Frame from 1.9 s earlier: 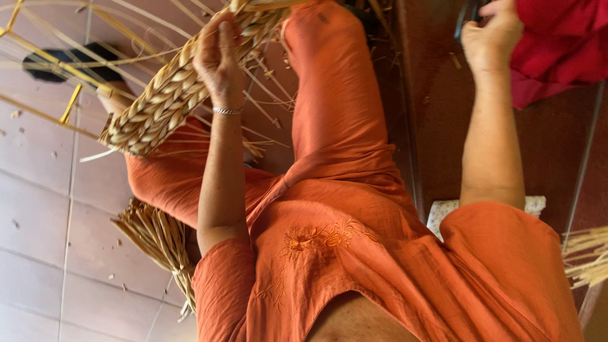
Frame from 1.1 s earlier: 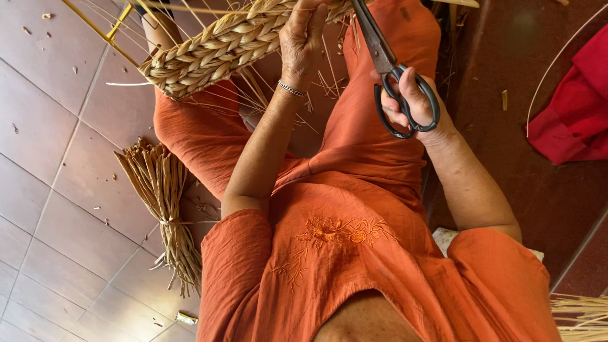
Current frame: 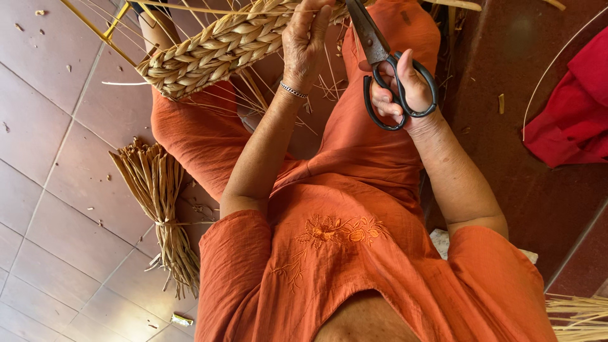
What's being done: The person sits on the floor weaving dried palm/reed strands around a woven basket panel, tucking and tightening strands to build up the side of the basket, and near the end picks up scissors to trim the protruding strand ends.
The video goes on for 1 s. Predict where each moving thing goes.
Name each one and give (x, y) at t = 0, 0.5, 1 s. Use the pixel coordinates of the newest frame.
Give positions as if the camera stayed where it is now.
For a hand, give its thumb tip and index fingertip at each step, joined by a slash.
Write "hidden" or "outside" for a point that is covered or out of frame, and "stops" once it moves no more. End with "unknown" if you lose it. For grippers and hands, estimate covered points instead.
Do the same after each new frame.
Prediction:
black-handled metal scissors: (381, 59) (373, 73) (417, 88)
woven basket panel on yellow wire frame: (235, 42) (234, 41) (253, 44)
left hand: (327, 12)/(329, 5) outside (377, 122)/(382, 117)
right hand: (414, 51)/(362, 69) (380, 74)/(356, 85) (393, 95)/(415, 71)

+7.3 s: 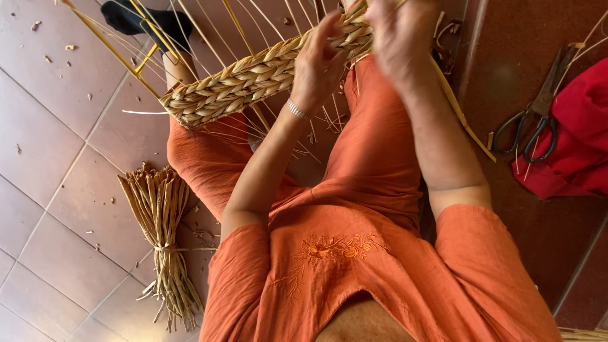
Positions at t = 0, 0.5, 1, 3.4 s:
woven basket panel on yellow wire frame: (264, 76) (267, 77) (262, 77) (250, 71)
long dried reed strand: hidden (297, 46) (291, 45) (366, 25)
left hand: (345, 53)/(338, 18) (348, 12)/(357, 3) (342, 11)/(352, 2) (373, 2)/outside

